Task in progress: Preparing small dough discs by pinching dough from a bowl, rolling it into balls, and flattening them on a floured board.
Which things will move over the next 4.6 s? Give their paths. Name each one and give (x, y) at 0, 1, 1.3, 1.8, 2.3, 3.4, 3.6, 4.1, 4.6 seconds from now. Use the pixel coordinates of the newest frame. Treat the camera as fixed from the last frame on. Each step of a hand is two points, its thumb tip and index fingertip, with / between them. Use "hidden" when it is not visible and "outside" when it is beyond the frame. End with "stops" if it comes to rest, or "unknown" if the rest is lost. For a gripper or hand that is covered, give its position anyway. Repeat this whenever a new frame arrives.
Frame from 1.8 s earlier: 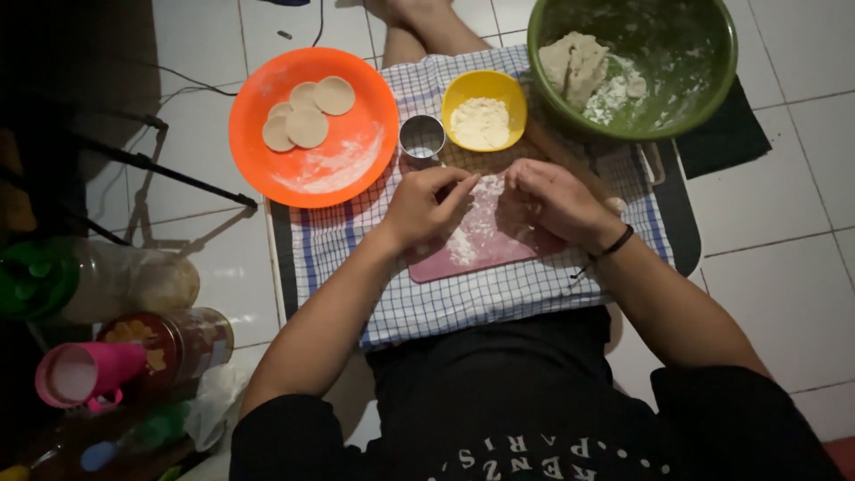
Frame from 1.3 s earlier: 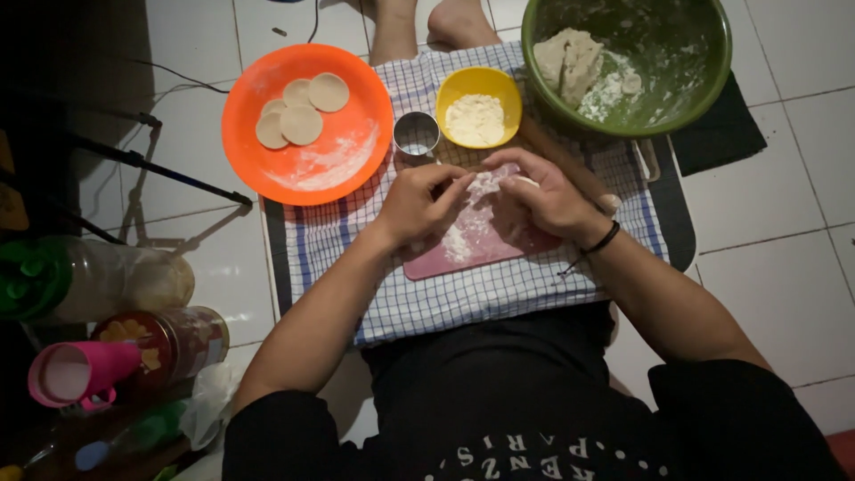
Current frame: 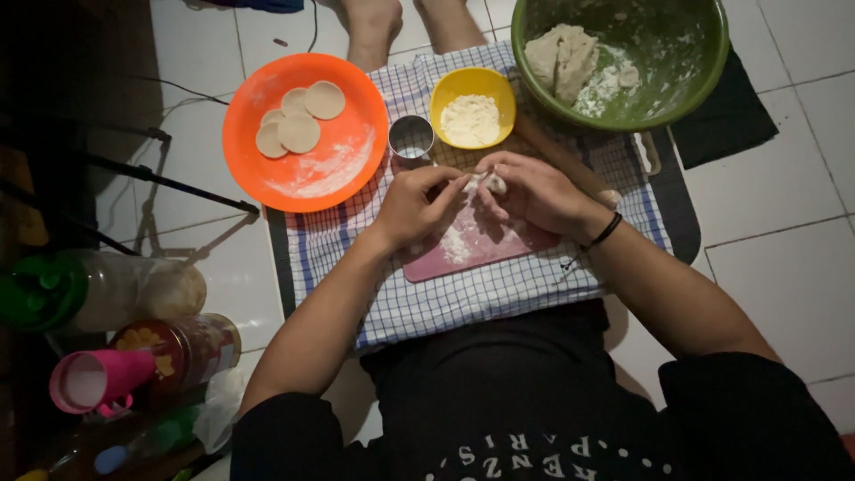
small piece of dough: (494, 184) (493, 190) (493, 191) hidden hidden (494, 182) (484, 133) (483, 142) (481, 152)
right hand: (501, 166)/(482, 170) (495, 168)/(484, 185) (495, 180)/(494, 199) (510, 150)/(528, 196) (508, 151)/(523, 187) (491, 193)/(478, 169) (477, 148)/(471, 129) (464, 136)/(458, 133) (492, 147)/(470, 135)

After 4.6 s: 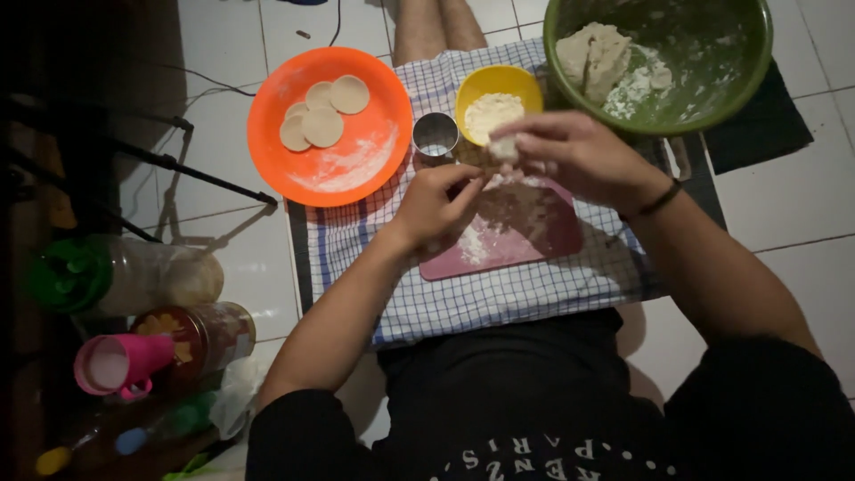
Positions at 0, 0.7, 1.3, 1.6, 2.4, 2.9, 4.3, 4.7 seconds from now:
small piece of dough: (504, 148) (509, 207) (535, 179) (551, 153) (517, 172) (498, 183) (492, 187) (499, 174)
left hand: (482, 183)/(488, 181) (498, 168)/(495, 159) (554, 105)/(576, 75) (562, 94)/(571, 75) (470, 201)/(472, 212) (459, 187)/(468, 186) stops
right hand: (516, 143)/(493, 131) (504, 215)/(489, 208) (535, 186)/(520, 183) (560, 156)/(549, 150) (517, 209)/(493, 193) (497, 187)/(483, 192) (496, 193)/(480, 192) (495, 183)/(479, 175)

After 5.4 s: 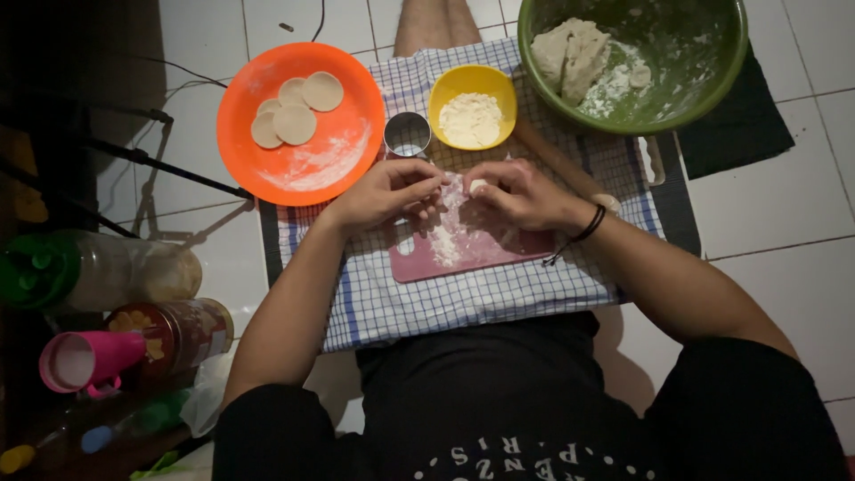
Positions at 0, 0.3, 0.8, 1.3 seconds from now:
right hand: (473, 193)/(460, 191) (474, 183)/(460, 186) (475, 185)/(463, 175) (477, 185)/(468, 174)

